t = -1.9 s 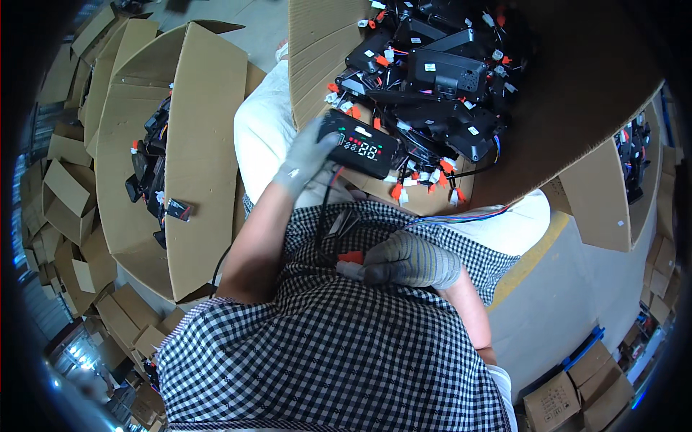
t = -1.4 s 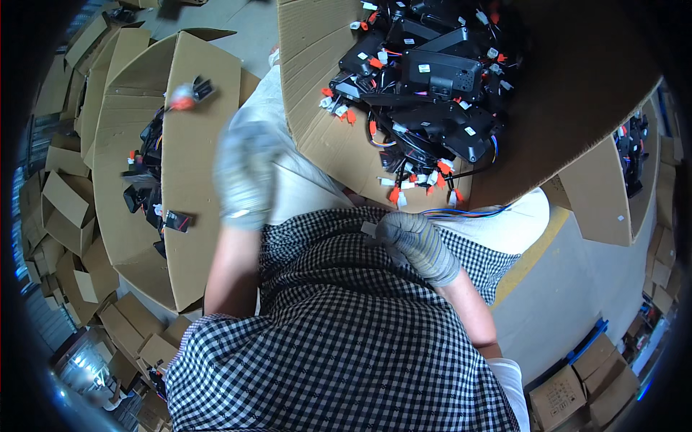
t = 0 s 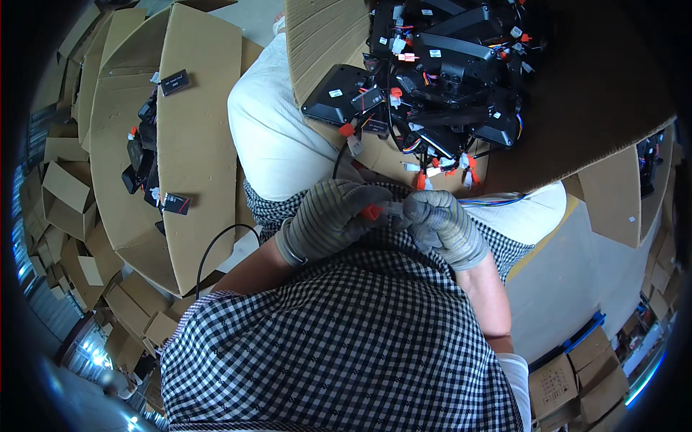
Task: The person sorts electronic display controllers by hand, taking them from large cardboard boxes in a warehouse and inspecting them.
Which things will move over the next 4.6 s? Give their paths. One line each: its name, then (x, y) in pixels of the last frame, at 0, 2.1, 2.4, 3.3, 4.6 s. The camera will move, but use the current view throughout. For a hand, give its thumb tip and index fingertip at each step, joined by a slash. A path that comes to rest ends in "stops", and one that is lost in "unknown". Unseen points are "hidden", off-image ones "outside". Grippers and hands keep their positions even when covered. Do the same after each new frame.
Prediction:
black display controller with cable: (336, 95) (106, 69) hidden hidden hidden
black display controller with cable: hidden (352, 121) (360, 134) (379, 133) (366, 99)
multicolored test cable with white plug: (398, 213) (424, 165) (425, 160) (426, 158) (396, 216)
left hand: (376, 216)/(380, 193) (58, 165)/(65, 130) (75, 162)/(74, 140) (302, 88)/(301, 73) (356, 211)/(380, 193)
right hand: (416, 203)/(406, 212) (427, 175)/(419, 159) (427, 173)/(417, 157) (429, 169)/(422, 158) (412, 226)/(404, 231)

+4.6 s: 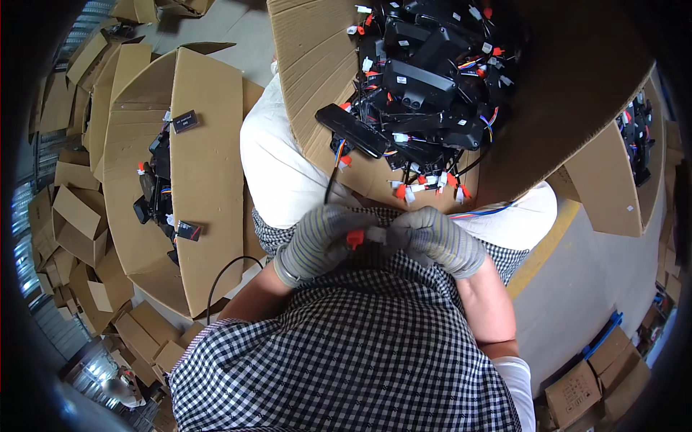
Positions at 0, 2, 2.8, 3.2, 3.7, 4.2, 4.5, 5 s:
black display controller with cable: hidden (357, 130) (371, 127) (376, 118) (361, 106) (78, 216) (78, 249) (147, 175)
black display controller with cable: hidden hidden hidden hidden hidden hidden (350, 162) (350, 135)
multicolored test cable with white plug: (384, 235) (380, 218) (368, 239) (383, 267) (379, 264) (380, 209) (388, 202) (398, 196)
left hand: (349, 235)/(369, 216) (345, 228)/(353, 216) (356, 239)/(359, 240) (354, 152)/(362, 144) (356, 111)/(345, 98) (113, 202)/(99, 175) (92, 257)/(89, 247) (159, 186)/(154, 182)
right hand: (398, 243)/(394, 250) (385, 233)/(385, 231) (370, 247)/(371, 248) (386, 271)/(385, 273) (381, 272)/(382, 272) (394, 216)/(377, 209) (396, 212)/(383, 204) (403, 206)/(407, 206)

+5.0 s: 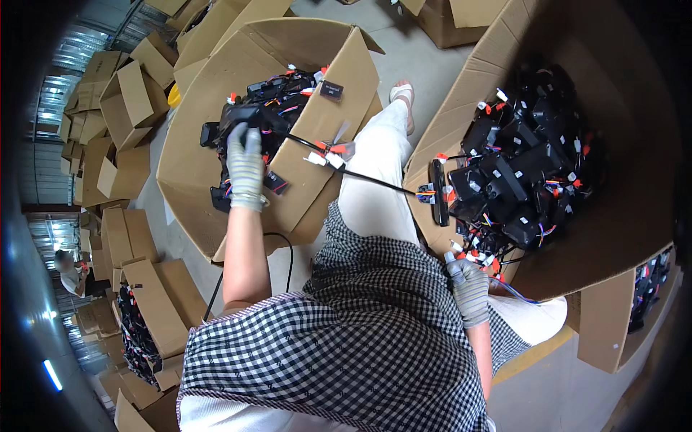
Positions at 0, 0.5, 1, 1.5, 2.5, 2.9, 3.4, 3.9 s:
black display controller with cable: (439, 192) (435, 200) (450, 209) (459, 226) (462, 217) (440, 227) (446, 215) hidden
multicolored test cable with white plug: (450, 258) (428, 254) (430, 251) (454, 270) (450, 273) (404, 310) (414, 317) (435, 287)
left hand: (255, 134)/(251, 127) (313, 174)/(322, 153) (366, 254)/(373, 255) (425, 281)/(428, 265) (431, 268)/(442, 253) (432, 194)/(425, 180) (422, 199)/(425, 178) (350, 150)/(348, 138)
right hand: (450, 267)/(451, 269) (435, 268)/(426, 249) (437, 263)/(429, 243) (462, 277)/(445, 278) (461, 278)/(440, 287) (415, 324)/(401, 319) (419, 329)/(414, 327) (441, 296)/(437, 305)

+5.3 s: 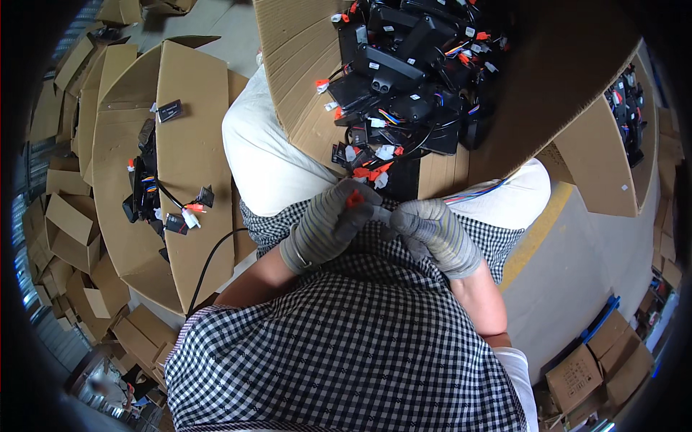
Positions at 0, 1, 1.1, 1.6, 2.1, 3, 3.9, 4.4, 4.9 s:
black display controller with cable: (398, 178) (411, 173) (413, 173) (406, 176) (336, 88) hidden hidden hidden hidden
black display controller with cable: hidden hidden hidden hidden hidden hidden (396, 148) (419, 139) (417, 136)
multicolored test cable with white plug: (385, 217) (386, 277) (386, 279) (378, 277) (378, 252) (399, 191) (402, 196) (414, 194) (407, 186)
left hand: (367, 207)/(372, 195) (377, 129)/(369, 129) (393, 137)/(383, 133) (404, 137)/(391, 140) (288, 95)/(290, 87) (300, 163)/(304, 152) (368, 201)/(383, 188) (369, 131)/(377, 117) (375, 175)/(377, 170)
right hand: (400, 213)/(395, 229) (406, 289)/(402, 285) (408, 294)/(406, 288) (390, 291)/(393, 290) (389, 259)/(387, 264) (404, 197)/(398, 208) (408, 200)/(403, 215) (420, 200)/(408, 210) (424, 191)/(406, 203)

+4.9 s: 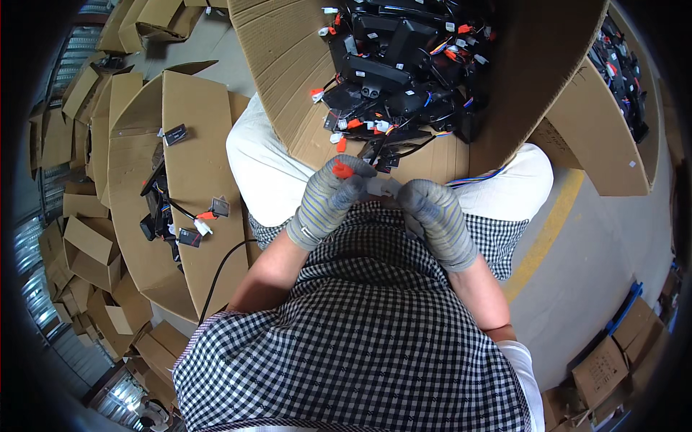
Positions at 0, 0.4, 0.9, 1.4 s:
multicolored test cable with white plug: (393, 188) (389, 200) (386, 198) (460, 143)
left hand: (359, 181)/(366, 176) (373, 180)/(373, 184) (377, 178)/(380, 184) (364, 156)/(362, 144)
right hand: (409, 191)/(394, 205) (401, 208)/(409, 206) (401, 206)/(397, 202) (464, 156)/(440, 158)

